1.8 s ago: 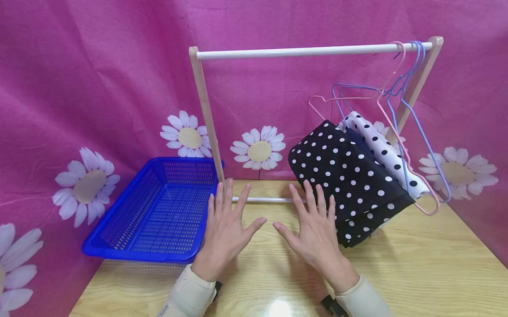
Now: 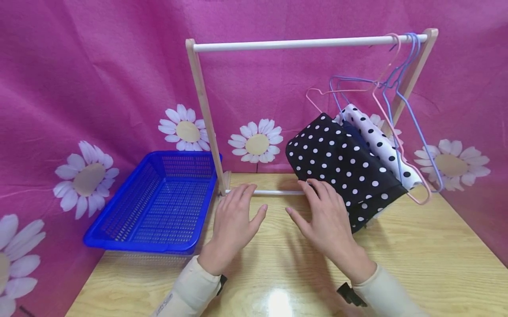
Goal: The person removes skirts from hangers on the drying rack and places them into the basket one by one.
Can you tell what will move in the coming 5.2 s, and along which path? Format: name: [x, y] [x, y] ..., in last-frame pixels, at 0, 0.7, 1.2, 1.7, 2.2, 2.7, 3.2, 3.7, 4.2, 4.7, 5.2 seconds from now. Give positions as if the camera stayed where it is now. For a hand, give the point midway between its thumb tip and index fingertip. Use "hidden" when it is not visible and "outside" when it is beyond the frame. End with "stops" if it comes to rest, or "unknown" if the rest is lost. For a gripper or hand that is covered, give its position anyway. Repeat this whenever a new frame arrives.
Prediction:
left hand: [263, 194] [273, 191] [277, 189] [283, 189] [286, 188] [292, 188] [296, 187] [295, 187] [299, 187] [301, 189] [305, 187]
right hand: [295, 194] [306, 192] [314, 187] [328, 177] [346, 164] [364, 147] [378, 135] [386, 128] [384, 130] [383, 134] [380, 132]

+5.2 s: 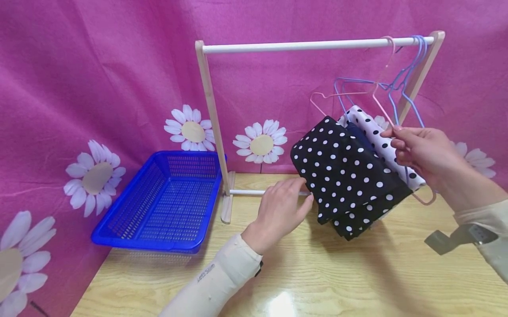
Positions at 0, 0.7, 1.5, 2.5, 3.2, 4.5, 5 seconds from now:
black skirt with white polka dots: [347, 173] [346, 172] [340, 171] [336, 174] [336, 176] [321, 178] [316, 177]
pink wire hanger: [373, 100] [369, 95] [362, 94] [349, 98] [345, 98] [335, 101] [332, 99]
left hand: [310, 188] [311, 175] [301, 174] [295, 183] [301, 190] [299, 181] [289, 173]
right hand: [385, 134] [382, 129] [376, 128] [364, 132] [361, 132] [349, 133] [348, 131]

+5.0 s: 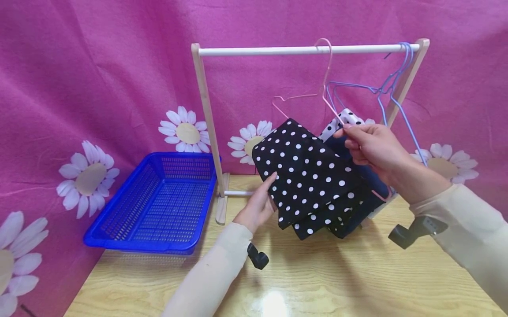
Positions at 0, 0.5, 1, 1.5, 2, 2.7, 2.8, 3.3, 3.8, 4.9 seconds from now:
black skirt with white polka dots: [308, 176] [302, 180] [295, 180] [292, 182] [290, 183] [293, 185] [293, 185] [294, 187] [294, 190] [294, 194]
pink wire hanger: [323, 102] [316, 105] [311, 106] [308, 106] [307, 106] [306, 106] stops
left hand: [283, 174] [275, 169] [268, 170] [265, 174] [266, 180] [271, 191] [272, 192] [276, 198] [278, 203] [279, 212]
right hand: [339, 133] [334, 133] stops

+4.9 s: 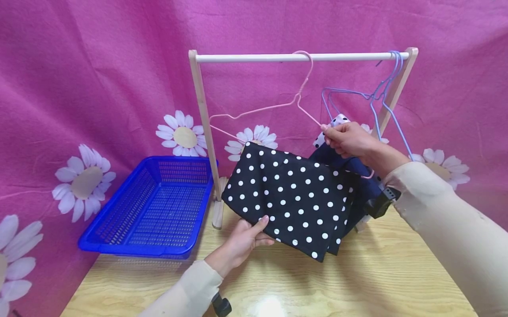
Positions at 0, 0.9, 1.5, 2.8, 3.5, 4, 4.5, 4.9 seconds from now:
black skirt with white polka dots: [289, 197] [288, 198] [286, 199] [283, 202] [283, 203] [282, 205] stops
left hand: [274, 215] [275, 218] [272, 219] [267, 224] [264, 226] [263, 227] [259, 228] [257, 230]

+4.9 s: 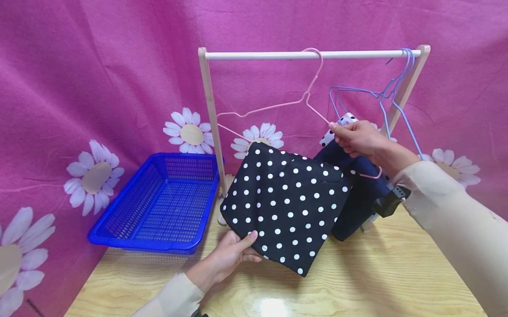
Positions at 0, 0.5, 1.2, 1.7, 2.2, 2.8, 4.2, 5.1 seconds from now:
black skirt with white polka dots: [286, 205] [288, 208] [285, 207] [282, 208] [281, 207] [281, 205] [260, 193] [251, 191]
left hand: [264, 228] [268, 236] [266, 243] [255, 242] [251, 245] [256, 255] [209, 202] [195, 198]

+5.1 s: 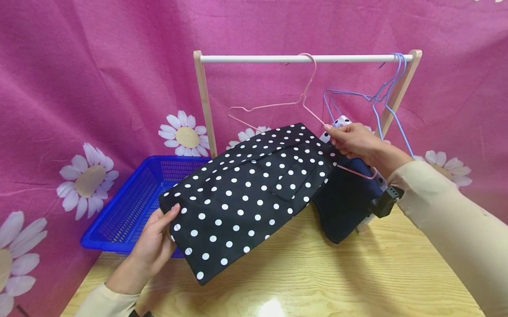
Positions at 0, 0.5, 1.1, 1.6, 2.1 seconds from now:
black skirt with white polka dots: [246, 194] [236, 201] [222, 211] [196, 230] hidden

